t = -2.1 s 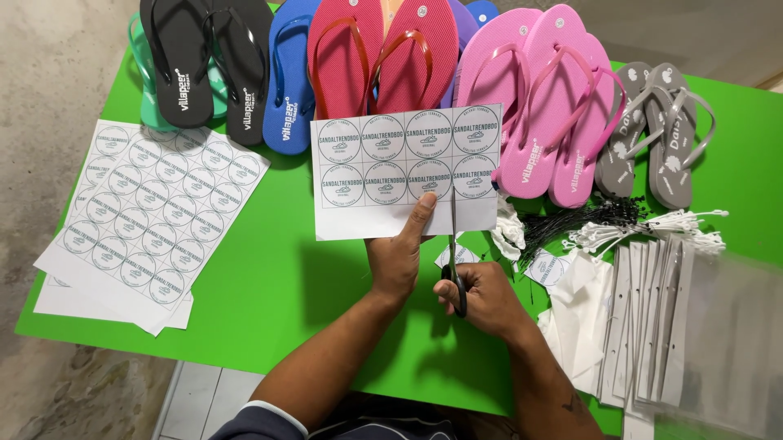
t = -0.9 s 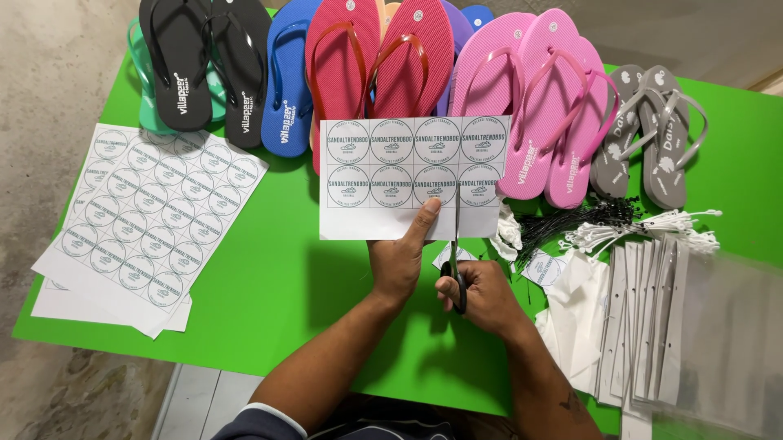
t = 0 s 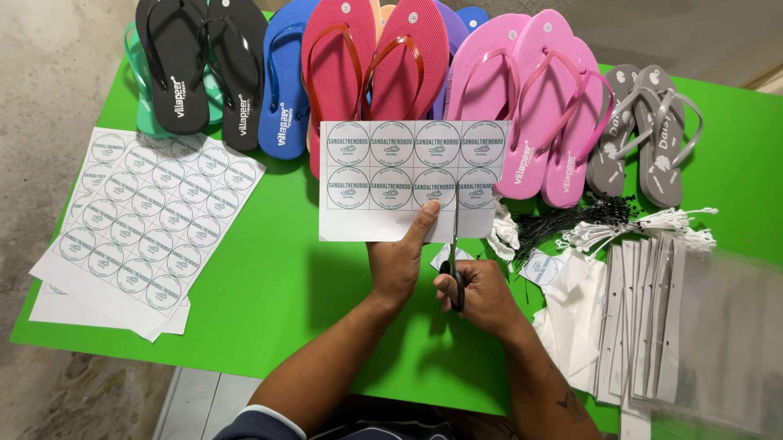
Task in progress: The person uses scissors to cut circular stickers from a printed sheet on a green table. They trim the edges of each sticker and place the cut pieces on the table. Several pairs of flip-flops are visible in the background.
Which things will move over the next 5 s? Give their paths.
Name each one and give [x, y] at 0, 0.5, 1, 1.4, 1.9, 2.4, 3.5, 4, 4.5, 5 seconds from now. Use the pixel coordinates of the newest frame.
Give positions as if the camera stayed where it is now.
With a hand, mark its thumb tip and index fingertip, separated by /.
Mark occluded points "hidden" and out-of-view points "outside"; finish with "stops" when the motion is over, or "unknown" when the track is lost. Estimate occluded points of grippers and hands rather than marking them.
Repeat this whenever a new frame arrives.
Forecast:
black-handled scissors: [454, 259] [455, 260] [456, 259] [462, 256] [461, 256] [468, 249] [471, 248] [470, 247] [478, 244] [481, 243]
small printed sticker sheet: [410, 181] [414, 184] [413, 184] [422, 187] [421, 186] [427, 191] [431, 193] stops
left hand: [438, 206]/[411, 184] [443, 212]/[419, 187] [444, 213]/[419, 191] [450, 217]/[428, 196] [447, 217]/[424, 193] [454, 224]/[431, 199] [459, 227]/[437, 203] [460, 224]/[438, 199] [460, 231]/[441, 207] [462, 232]/[444, 212]
right hand: [431, 276]/[441, 298] [432, 275]/[441, 297] [432, 274]/[442, 296] [437, 271]/[447, 295] [438, 272]/[448, 295] [442, 270]/[451, 293] [444, 267]/[455, 291] [445, 266]/[456, 292] [449, 264]/[460, 289] [452, 263]/[463, 289]

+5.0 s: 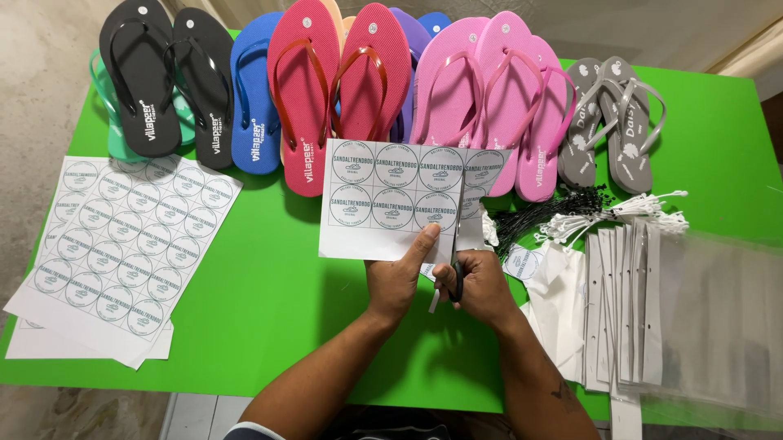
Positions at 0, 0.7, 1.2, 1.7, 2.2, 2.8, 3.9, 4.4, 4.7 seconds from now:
black-handled scissors: [456, 243] [458, 242] [459, 241] [462, 240] [465, 239] [467, 237] [480, 230] [536, 225] [530, 229]
small printed sticker sheet: [401, 202] [398, 203] [397, 204] [398, 205] [402, 205] [403, 205] [393, 205] [318, 209] [246, 235]
left hand: [437, 234]/[418, 215] [441, 237]/[422, 218] [440, 238]/[423, 218] [445, 237]/[430, 224] [449, 240]/[434, 230] [451, 237]/[436, 227] [447, 234]/[431, 223] [369, 220]/[360, 208] [290, 247]/[279, 240]
right hand: [429, 265]/[443, 289] [431, 263]/[445, 288] [433, 262]/[446, 287] [436, 261]/[448, 286] [439, 260]/[451, 286] [440, 259]/[453, 285] [456, 243]/[456, 272] [508, 223]/[485, 224] [494, 226]/[486, 226]

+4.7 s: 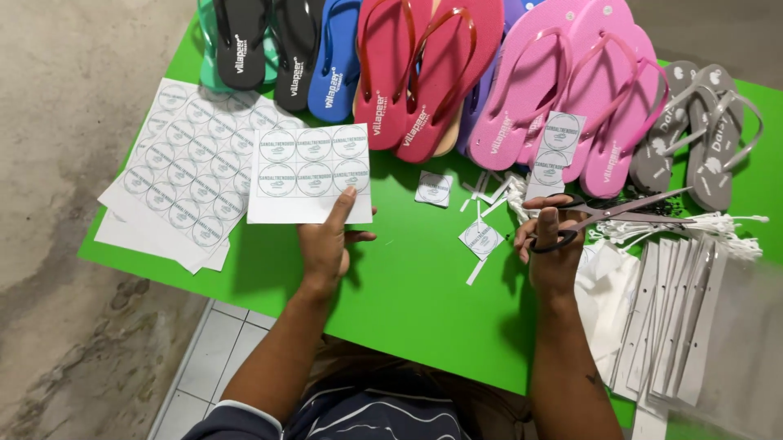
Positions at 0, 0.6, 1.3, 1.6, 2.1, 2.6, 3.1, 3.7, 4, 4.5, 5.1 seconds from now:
black-handled scissors: [590, 216] [622, 229] [581, 189] [604, 189] [577, 202] [618, 228] [488, 307] [488, 273] [483, 276] [484, 279] [482, 283]
small printed sticker sheet: [311, 174] [305, 199] stops
cut sticker piece with round logo: [554, 156] [555, 165] [553, 159] [535, 163] [485, 205] [486, 185] [473, 205] [480, 207] [472, 211] [470, 219] [466, 219]
left hand: [353, 187]/[341, 182] [349, 265]/[336, 299] [368, 287]/[351, 313] [369, 286]/[352, 312] [434, 240]/[414, 211] [461, 182]/[455, 187] [447, 202]/[450, 188] [465, 211]/[456, 207] [475, 217]/[467, 222] [482, 231]/[481, 232] [477, 230]/[475, 222]
right hand: [554, 207]/[542, 208] [587, 196]/[603, 206] [554, 207]/[590, 208] [565, 200]/[603, 206] [534, 216]/[573, 201] [585, 221]/[559, 204] [482, 325]/[457, 341] [479, 281]/[459, 302] [469, 289]/[459, 305] [471, 290]/[458, 307] [468, 295]/[455, 311]

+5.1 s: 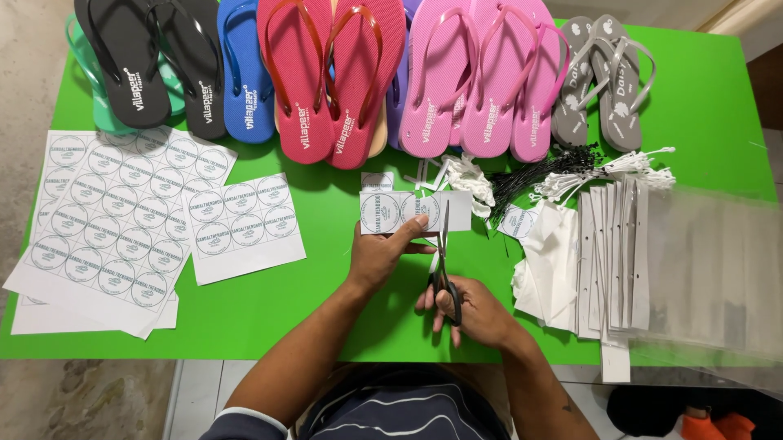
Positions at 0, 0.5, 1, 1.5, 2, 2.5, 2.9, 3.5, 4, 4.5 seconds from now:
black-handled scissors: [442, 271] [441, 267] [439, 266] [441, 266] [440, 268] [459, 256] [516, 249] [472, 267] [432, 277] [430, 270]
cut sticker piece with round logo: [412, 213] [413, 214] [410, 213] [405, 213] [402, 213] [406, 216] [424, 228] [415, 206] [414, 212] [411, 213]
left hand: [425, 221]/[423, 213] [426, 222]/[421, 214] [427, 222]/[420, 213] [426, 220]/[421, 211] [426, 221]/[420, 213] [434, 224]/[427, 219] [452, 239]/[435, 246] [408, 207]/[406, 210] [416, 212]/[412, 214] [419, 208]/[407, 218]
right hand: [431, 287]/[424, 303] [430, 280]/[423, 301] [428, 279]/[425, 301] [426, 281]/[429, 307] [427, 285]/[431, 310] [443, 268]/[438, 296] [457, 245]/[482, 240] [462, 295]/[434, 301] [417, 299]/[419, 314] [413, 283]/[418, 308]

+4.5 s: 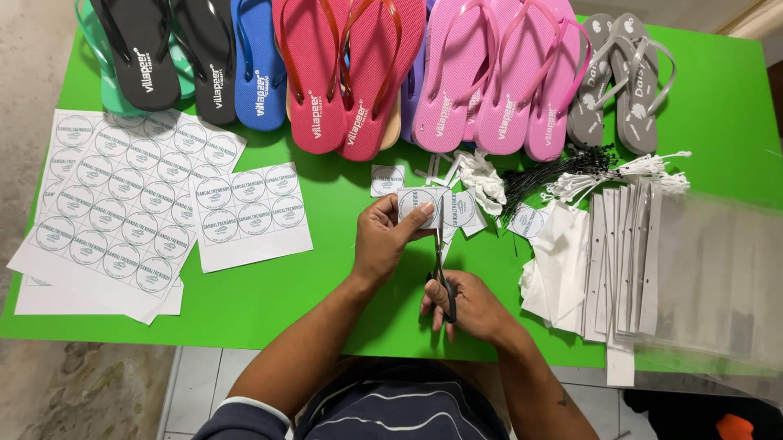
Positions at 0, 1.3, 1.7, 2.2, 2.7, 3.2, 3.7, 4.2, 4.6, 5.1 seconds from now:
black-handled scissors: [439, 266] [438, 265] [438, 265] [437, 270] [440, 271] [441, 267] [546, 246] [512, 207] [501, 204] [536, 200]
cut sticker piece with round logo: [423, 208] [420, 208] [419, 207] [416, 213] [419, 216] [423, 221] [431, 237] [435, 248] stops
left hand: [432, 204]/[419, 213] [430, 203]/[419, 211] [431, 203]/[420, 211] [429, 198]/[421, 208] [435, 204]/[424, 213] [441, 208]/[428, 216] [443, 234]/[431, 230] [446, 247]/[439, 240] stops
right hand: [422, 279]/[425, 304] [423, 280]/[430, 306] [422, 279]/[431, 308] [419, 284]/[430, 314] [420, 285]/[431, 313] [422, 277]/[432, 310] [483, 247]/[502, 246] [493, 225]/[524, 221] [481, 223]/[518, 217] [490, 218]/[528, 211]

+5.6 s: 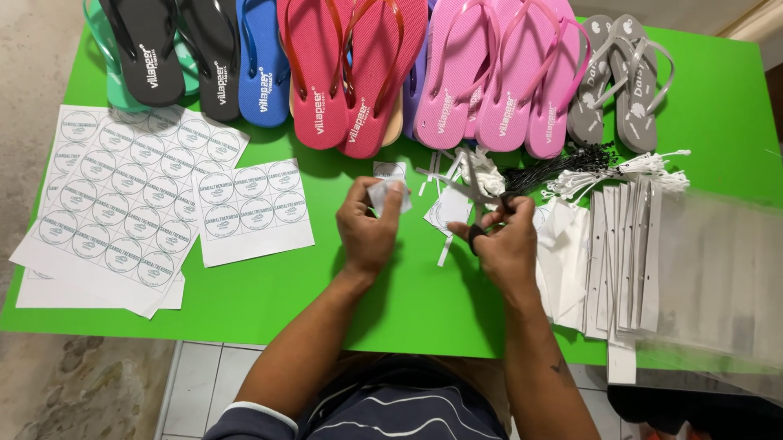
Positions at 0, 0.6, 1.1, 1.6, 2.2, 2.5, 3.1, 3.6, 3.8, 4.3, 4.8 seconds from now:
black-handled scissors: [481, 205] [554, 168] [501, 193] [510, 176] [529, 194] [447, 219] [529, 194] [522, 197] [522, 196] [439, 222] [433, 228]
cut sticker piece with round logo: [389, 197] [397, 184] [441, 212] [454, 189] [450, 199] [446, 222] [431, 190] [439, 197] [432, 191] [395, 168] [405, 171]
left hand: [395, 187]/[391, 191] [405, 179]/[398, 179] [445, 225]/[446, 206] [384, 182]/[399, 176] [442, 190]/[440, 192] [439, 214]/[434, 217] [423, 183]/[417, 188] [442, 202]/[435, 205] [435, 196]/[430, 201] [402, 167]/[399, 174] [413, 171]/[408, 180]
right hand: [452, 222]/[500, 208] [510, 165]/[533, 170] [457, 194]/[486, 180] [468, 195]/[495, 183] [482, 199]/[478, 191] [433, 251]/[428, 257] [464, 203]/[478, 190] [450, 208]/[474, 191] [466, 199]/[470, 194] [427, 239]/[417, 261] [420, 250]/[422, 273]

